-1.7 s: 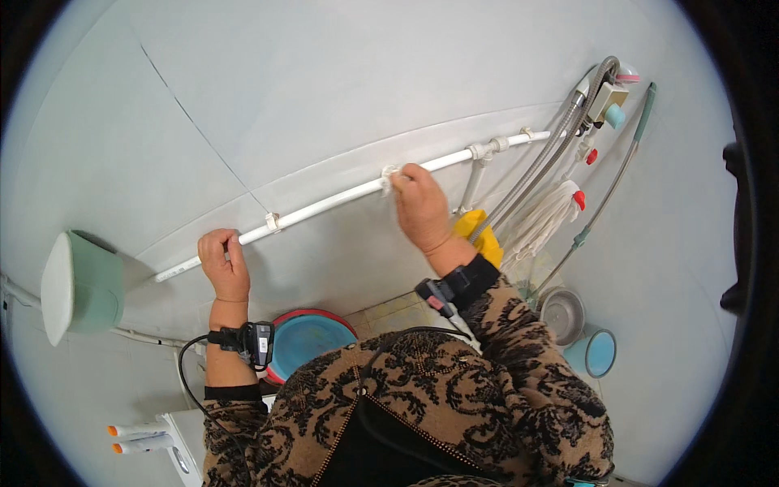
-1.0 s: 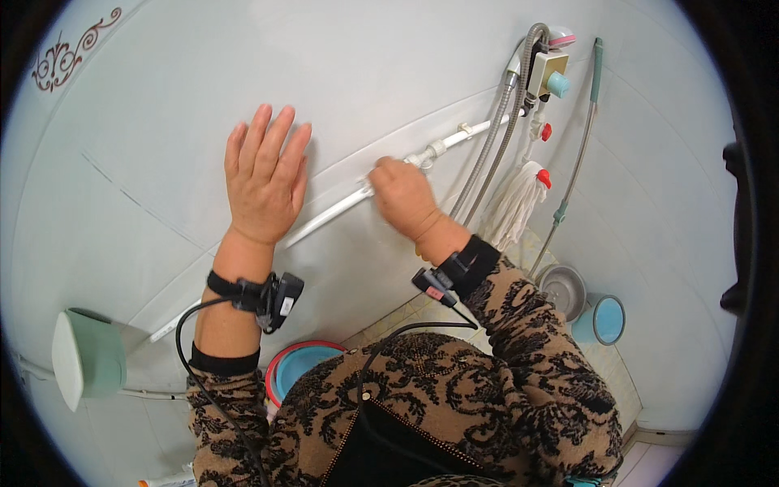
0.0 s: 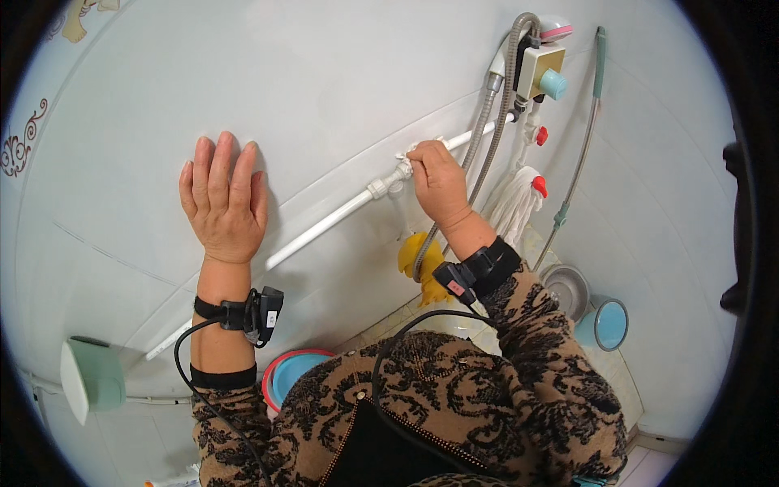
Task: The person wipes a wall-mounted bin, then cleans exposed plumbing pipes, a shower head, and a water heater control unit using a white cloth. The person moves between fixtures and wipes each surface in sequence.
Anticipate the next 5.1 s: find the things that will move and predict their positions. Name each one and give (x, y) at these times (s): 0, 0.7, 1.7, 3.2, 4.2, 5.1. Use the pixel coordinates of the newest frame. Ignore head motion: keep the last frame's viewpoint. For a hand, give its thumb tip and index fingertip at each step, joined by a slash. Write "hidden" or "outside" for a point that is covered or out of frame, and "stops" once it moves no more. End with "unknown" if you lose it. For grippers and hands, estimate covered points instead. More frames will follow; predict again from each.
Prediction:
white cloth: (405, 161) (419, 155) (429, 150) hidden hidden hidden
left hand: (253, 172)/(252, 143) (258, 172)/(261, 144) (241, 178)/(241, 152) (233, 185)/(230, 159) stops
right hand: (417, 163)/(416, 156) (427, 156)/(425, 151) (436, 147)/(434, 143) (463, 138)/(465, 138) (483, 133)/(484, 126) (472, 138)/(471, 126)

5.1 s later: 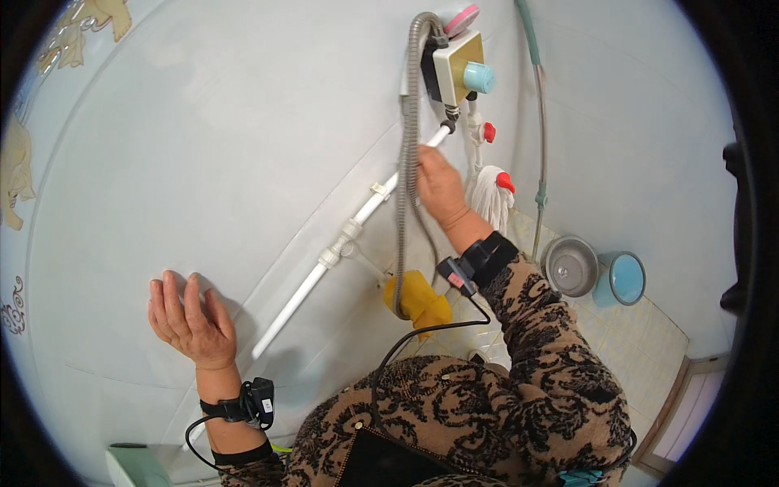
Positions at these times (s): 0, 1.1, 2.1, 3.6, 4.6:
white cloth: hidden (416, 186) (420, 179) (356, 215) (346, 246)
left hand: (201, 291)/(190, 276) (193, 287)/(183, 270) (202, 276)/(194, 257) (191, 291)/(183, 276) (199, 253)/(176, 235)
right hand: (419, 162)/(416, 151) (430, 163)/(425, 162) (412, 149)/(409, 145) (351, 197)/(340, 193) (356, 242)/(345, 241)

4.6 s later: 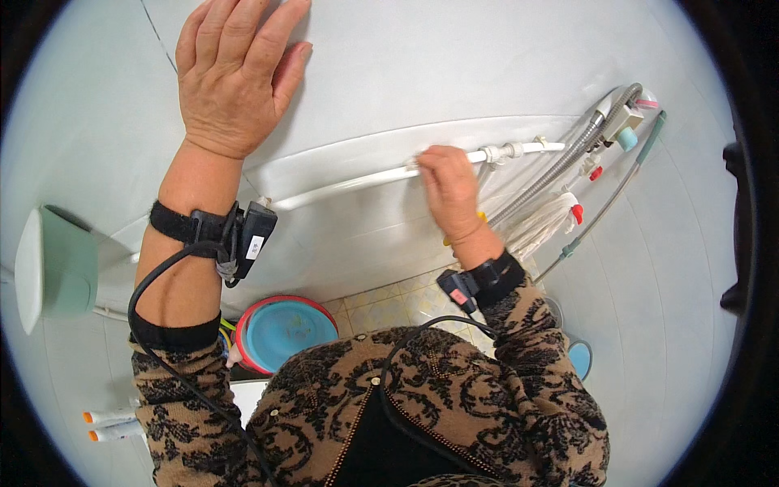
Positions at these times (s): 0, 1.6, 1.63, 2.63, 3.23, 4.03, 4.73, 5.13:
white cloth: (414, 164) (470, 323) (473, 330) (474, 386) (468, 374) (525, 285) (639, 276) (634, 311)
left hand: (290, 45)/outside (288, 17)/outside (285, 15)/outside (302, 324)/(302, 321) (350, 292)/(352, 278) unknown
right hand: (422, 168)/(419, 160) (466, 300)/(461, 296) (471, 313)/(467, 309) (482, 370)/(482, 372) (476, 360)/(479, 356) (526, 291)/(542, 270) (624, 278)/(667, 259) (633, 301)/(676, 339)

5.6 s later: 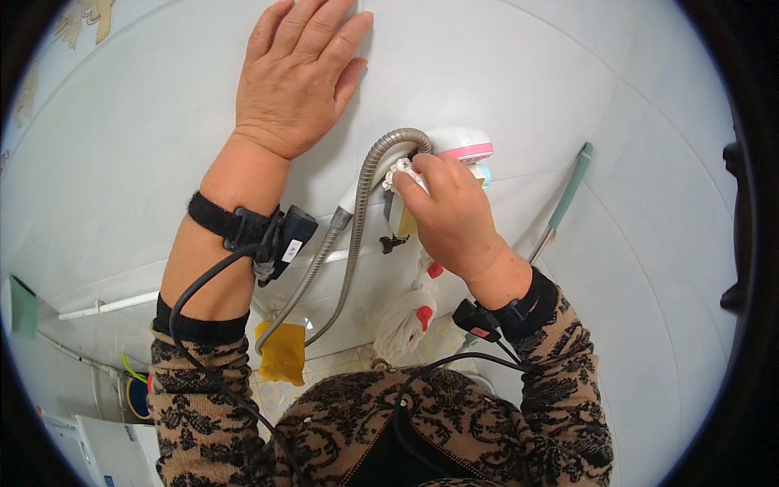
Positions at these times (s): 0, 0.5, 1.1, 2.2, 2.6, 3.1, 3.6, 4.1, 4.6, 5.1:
white cloth: (403, 175) (438, 178) (429, 170) (476, 159) (468, 159) (448, 156) (447, 157) (457, 157) (432, 158) (432, 152)
pink and white shower head: (459, 145) (459, 145) (459, 145) (459, 145) (459, 145) (465, 95) (395, 22) (414, 20) stops
left hand: (351, 65)/(363, 18) (347, 62)/(361, 17) (341, 60)/(358, 16) (343, 58)/(362, 23) (388, 71)/(396, 30) (463, 103)/(445, 84) (387, 32)/(391, 3) (413, 20)/outside (419, 18)/outside (430, 13)/outside
right hand: (420, 198)/(400, 178) (453, 203)/(437, 173) (453, 184)/(438, 167) (476, 160)/(463, 149) (471, 161)/(461, 147) (463, 166)/(454, 154) (461, 166)/(447, 153) (469, 163)/(457, 154) (443, 163)/(429, 155) (436, 160)/(428, 152)

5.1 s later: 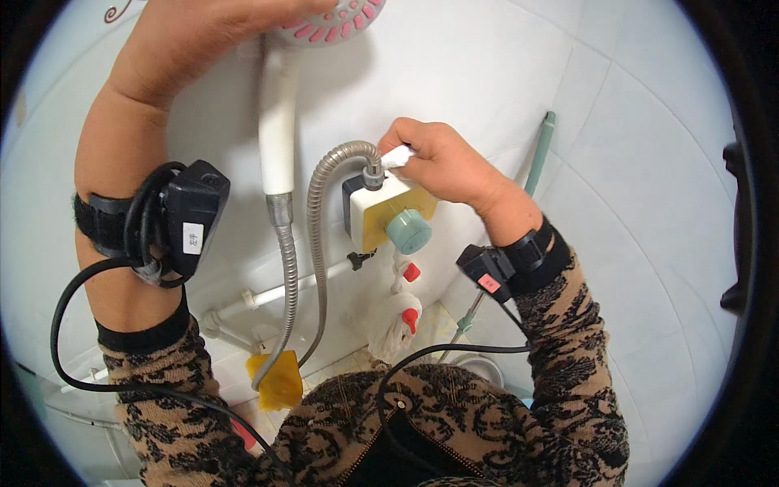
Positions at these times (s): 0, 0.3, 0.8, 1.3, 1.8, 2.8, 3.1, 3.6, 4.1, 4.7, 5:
white cloth: (396, 157) (403, 150) (395, 169) (424, 155) (436, 159) (433, 157) (428, 157) (419, 156) (434, 200) (446, 206) (407, 210)
pink and white shower head: (326, 17) (320, 21) (320, 17) (319, 17) outside (306, 1) outside outside outside (316, 14) (329, 39)
left hand: outside (331, 4)/outside outside outside outside outside outside outside outside (306, 7)/outside (339, 9)/outside
right hand: (402, 166)/(390, 157) (403, 156)/(395, 141) (420, 167)/(399, 165) (446, 165)/(434, 154) (455, 181)/(446, 165) (440, 161)/(418, 155) (434, 155)/(418, 154) (415, 158)/(423, 157) (434, 169)/(424, 170) (446, 191)/(438, 190) (424, 229)/(411, 203)

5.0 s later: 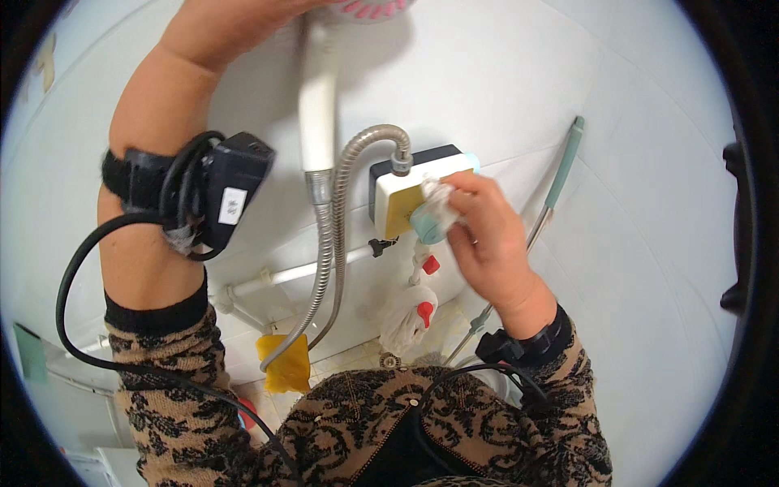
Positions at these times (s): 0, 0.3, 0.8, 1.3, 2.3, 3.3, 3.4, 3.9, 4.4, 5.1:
white cloth: (438, 201) (362, 185) (370, 174) (372, 164) (403, 215) (427, 195) (425, 198) (459, 199) (400, 246) (415, 188)
pink and white shower head: (365, 10) outside (384, 0) (399, 4) (340, 69) (335, 58) (331, 42) outside outside outside
right hand: (454, 222)/(444, 194) (386, 186)/(381, 183) (402, 203)/(388, 187) (388, 217)/(369, 193) (412, 255)/(398, 248) (440, 235)/(420, 212) (443, 227)/(421, 206) (459, 212)/(459, 191) (410, 249)/(410, 233) (399, 243)/(394, 232)

